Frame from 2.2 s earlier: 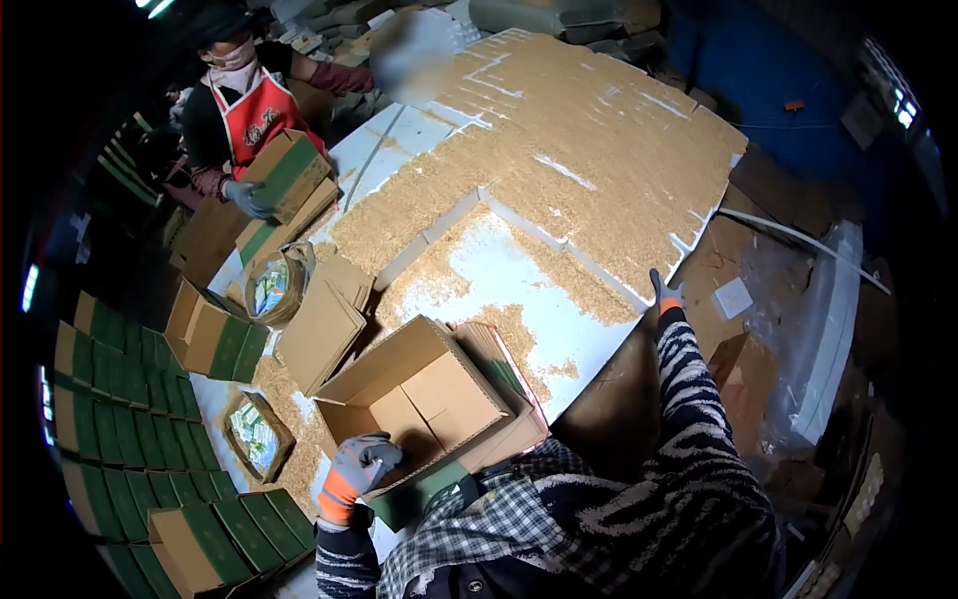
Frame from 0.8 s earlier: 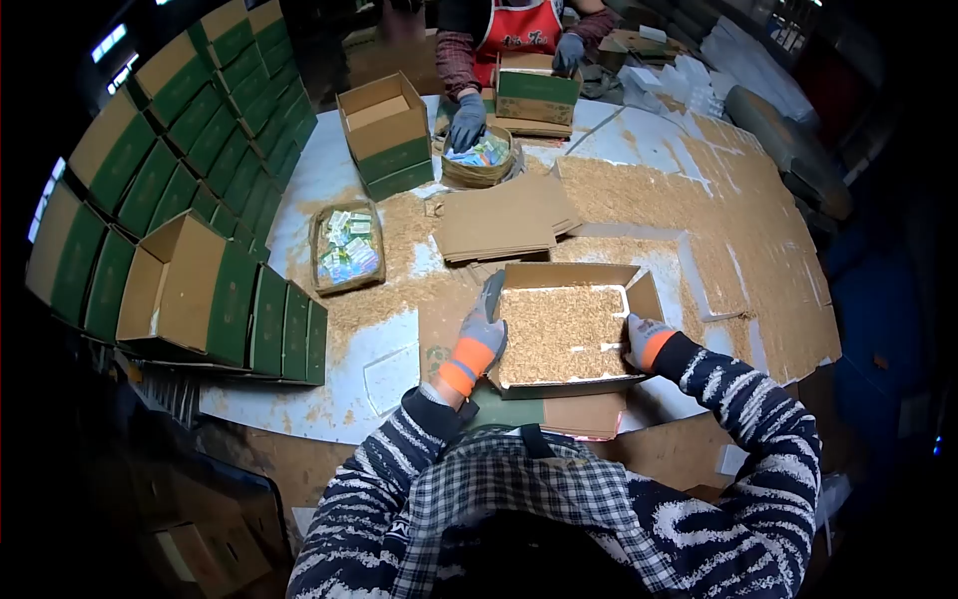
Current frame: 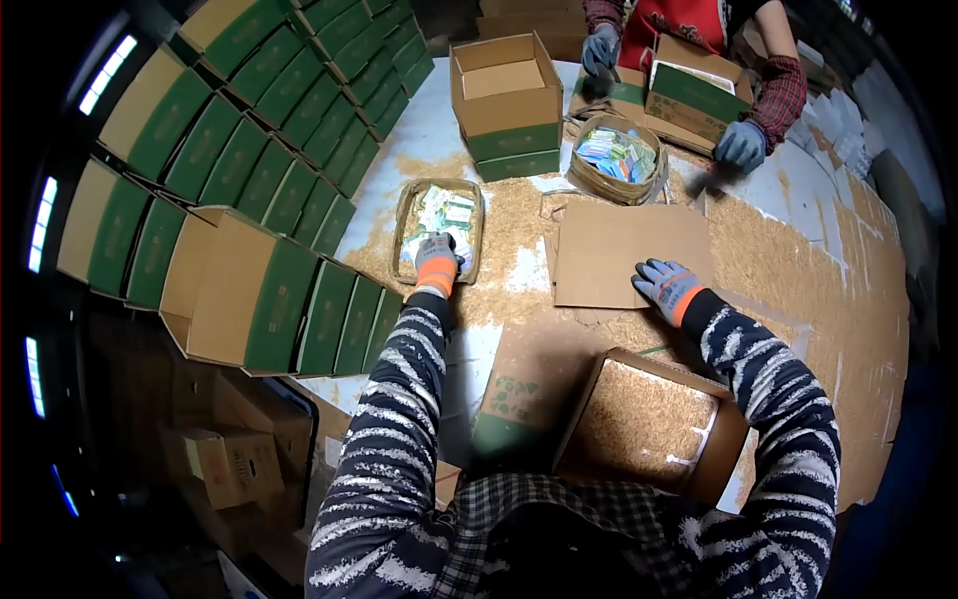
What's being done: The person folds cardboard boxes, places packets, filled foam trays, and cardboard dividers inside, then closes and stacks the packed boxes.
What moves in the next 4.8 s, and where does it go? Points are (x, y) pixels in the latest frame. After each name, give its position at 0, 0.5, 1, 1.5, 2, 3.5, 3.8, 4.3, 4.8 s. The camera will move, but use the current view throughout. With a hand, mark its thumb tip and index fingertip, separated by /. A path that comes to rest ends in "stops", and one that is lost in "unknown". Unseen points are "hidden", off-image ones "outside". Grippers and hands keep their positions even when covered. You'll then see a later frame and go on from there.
green and brown cardboard box: (651, 430) (651, 430) (651, 430) (590, 443) (139, 275) (195, 265) stops
green and brown cardboard box: (531, 389) (531, 389) (531, 389) (531, 389) (531, 389) (645, 464) (614, 481) (614, 460) (647, 399)
cardboard divider sheet: (629, 256) (653, 508) hidden hidden hidden hidden hidden hidden hidden
small printed packet: (440, 237) (520, 269) (148, 317) (148, 317) (148, 317) (148, 317) (148, 317) (148, 317) hidden
left hand: (456, 255)/(446, 243) (530, 329)/(531, 318) (563, 423)/(573, 384) (467, 410)/(512, 373) (188, 314)/(179, 302) (618, 467)/(628, 423) (616, 427)/(619, 400) (583, 402)/(600, 376) (608, 459)/(621, 412)
right hand: (653, 289)/(640, 274) (669, 495)/(654, 481) (731, 460)/(758, 421) (667, 484)/(704, 424) (190, 350)/(232, 244) (675, 497)/(695, 491) (640, 527)/(644, 524) (623, 527)/(624, 490) (641, 461)/(625, 444)

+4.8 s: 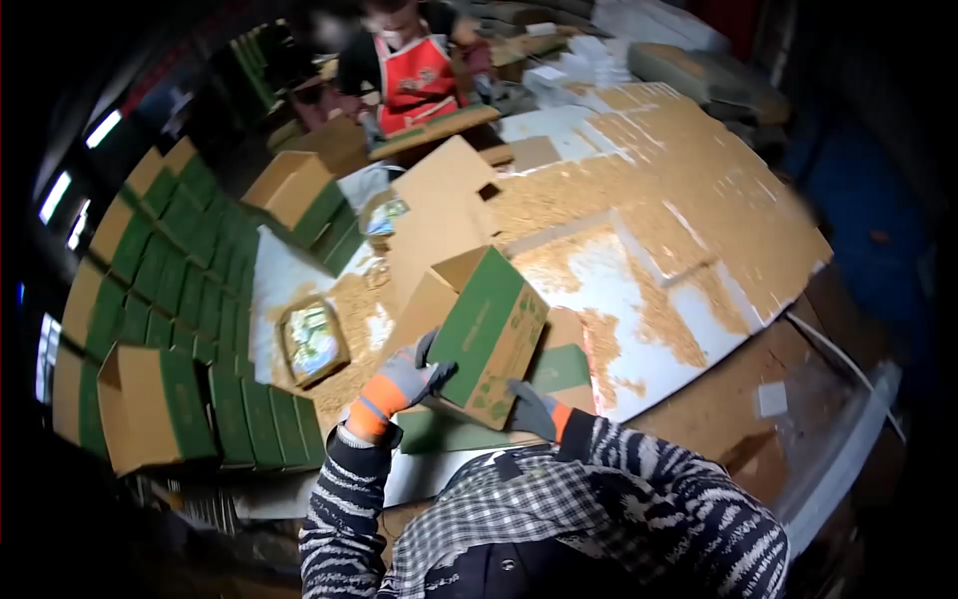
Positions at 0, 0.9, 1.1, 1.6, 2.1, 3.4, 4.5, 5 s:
green and brown cardboard box: (472, 337) (494, 356) (493, 358) (490, 376) (502, 376) (508, 371) (492, 376) (145, 350)
filled white foam tray: (659, 240) (640, 228) (591, 221) (463, 370) (491, 386) hidden hidden hidden
cardboard divider sheet: hidden (430, 276) (430, 276) (430, 276) (430, 276) (500, 376) stops
left hand: (449, 380)/(440, 349) (427, 372)/(408, 354) (429, 373)/(410, 352) (427, 395)/(406, 364) (444, 393)/(416, 365) (298, 345)/(296, 347) (442, 390)/(418, 378) (134, 506)/(123, 515)
right hand: (512, 381)/(498, 384) (668, 260)/(677, 258) (662, 263)/(656, 246) (523, 354)/(518, 300) (446, 302)/(438, 277) (550, 411)/(535, 405) (532, 366)/(535, 325) (206, 336)/(198, 307)

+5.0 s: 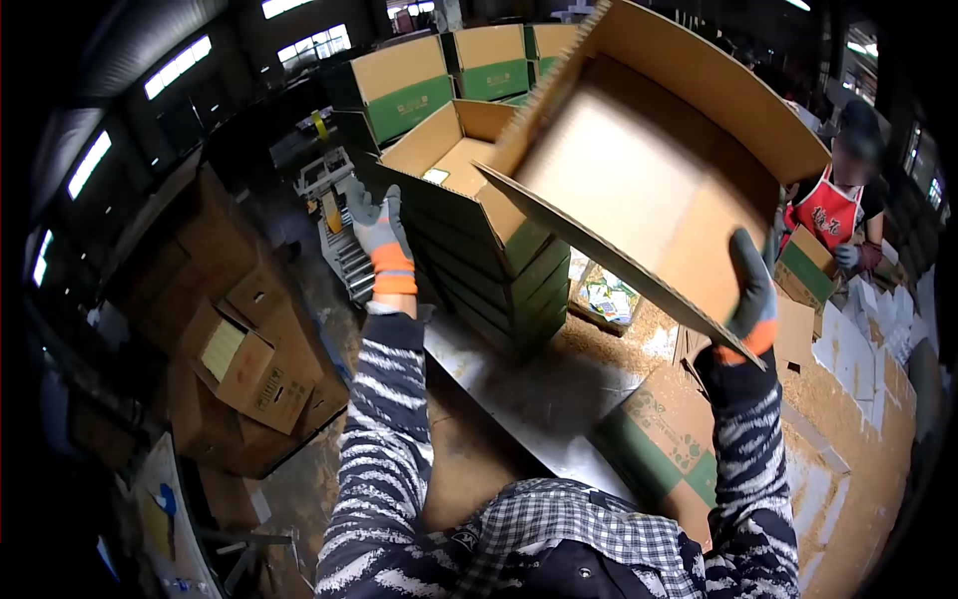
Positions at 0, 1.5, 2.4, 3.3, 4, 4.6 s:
green and brown cardboard box: (659, 180) (503, 143) stops
green and brown cardboard box: (666, 442) (687, 472) (744, 473) (711, 413) (726, 416) (704, 422)
filled white foam tray: hidden (821, 398) (821, 398) (821, 398) (799, 382) (761, 412)
left hand: (388, 193)/(359, 180) (655, 440)/(661, 405) (741, 438)/(751, 433) (713, 415)/(719, 387) (698, 397)/(699, 363) (683, 405)/(676, 370)
right hand: (732, 257)/(733, 230) (660, 504)/(676, 472) (733, 494)/(746, 472) (718, 473)/(707, 460) (776, 410)/(786, 391) (791, 386)/(804, 374)

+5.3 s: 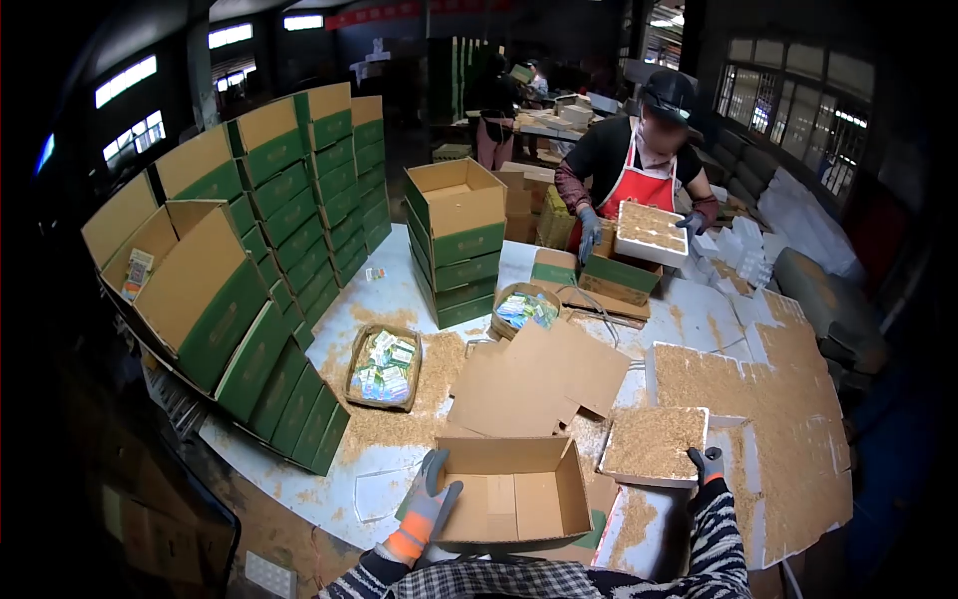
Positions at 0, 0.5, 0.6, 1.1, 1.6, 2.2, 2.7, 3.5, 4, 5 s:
green and brown cardboard box: (251, 364) (251, 364) (251, 364) (251, 364) (251, 364) (251, 364) (251, 364) (251, 364) (251, 364) (167, 376)
green and brown cardboard box: (183, 292) (183, 292) (183, 292) (183, 292) (183, 292) (183, 292) (183, 292) (183, 292) (183, 292) (137, 325)
green and brown cardboard box: (509, 494) (520, 497) (514, 503) (516, 495) (529, 503) (537, 504) (537, 504) (528, 499) (448, 420) (112, 250)
filled white foam tray: (654, 445) (633, 423) (587, 443) (512, 487) (539, 525) (539, 525) (539, 525) hidden hidden hidden
cardboard divider sheet: (501, 392) (501, 392) (501, 392) (501, 392) (509, 397) (587, 350) (537, 490) (534, 497) (534, 497) hidden
small printed packet: hidden hidden hidden hidden hidden (390, 373) (426, 392) (525, 501) (525, 501) hidden
stack of green boxes: (304, 415) (304, 415) (304, 415) (304, 415) (304, 415) (304, 415) (304, 415) (304, 415) (304, 415) (259, 425)
left hand: (461, 489)/(446, 455) (466, 468)/(454, 445) (467, 465)/(453, 441) (437, 499)/(435, 456) (461, 455)/(454, 426) (400, 385)/(398, 383) (425, 396)/(425, 391) (496, 501)/(479, 466) (280, 450)/(296, 399) (191, 394)/(172, 389)
right hand: (689, 450)/(704, 451) (689, 455)/(696, 439) (637, 465)/(653, 441) (554, 510)/(573, 495) (540, 411)/(548, 361) (629, 381)/(630, 367) (566, 533)/(554, 528) (567, 514)/(582, 493) (551, 455)/(552, 416) (127, 328)/(124, 230)

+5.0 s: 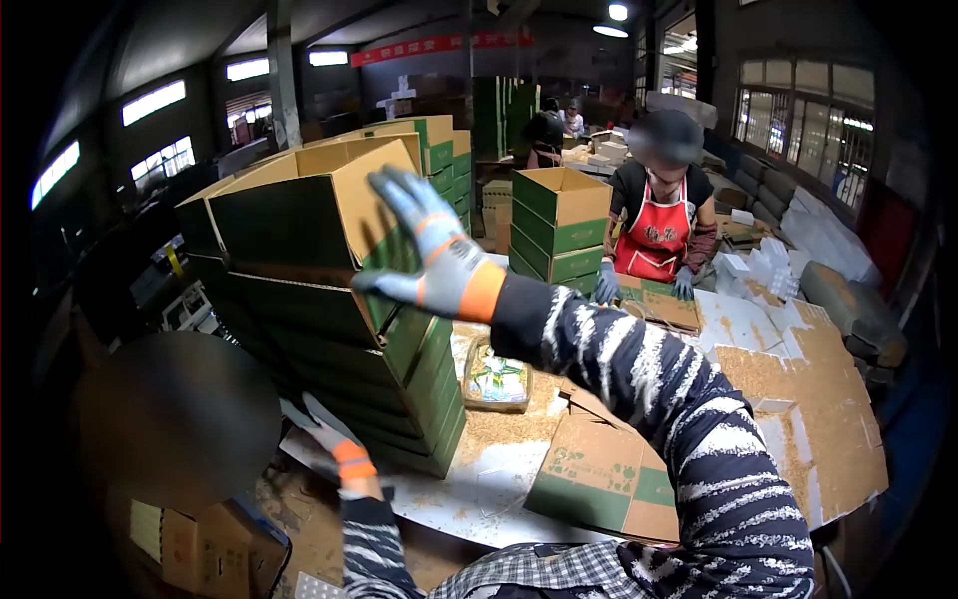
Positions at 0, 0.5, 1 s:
green and brown cardboard box: (344, 359) (375, 335) (394, 270)
green and brown cardboard box: (322, 299) (360, 280) (392, 225)
green and brown cardboard box: (311, 210) (363, 195) (394, 165)
stack of green boxes: (389, 427) (404, 410) (413, 359)
left hand: (324, 393)/(294, 388) (430, 433)/(415, 417) (421, 405)/(422, 397)
right hand: (366, 286)/(381, 183) (397, 292)/(408, 229) (495, 332)/(503, 281)

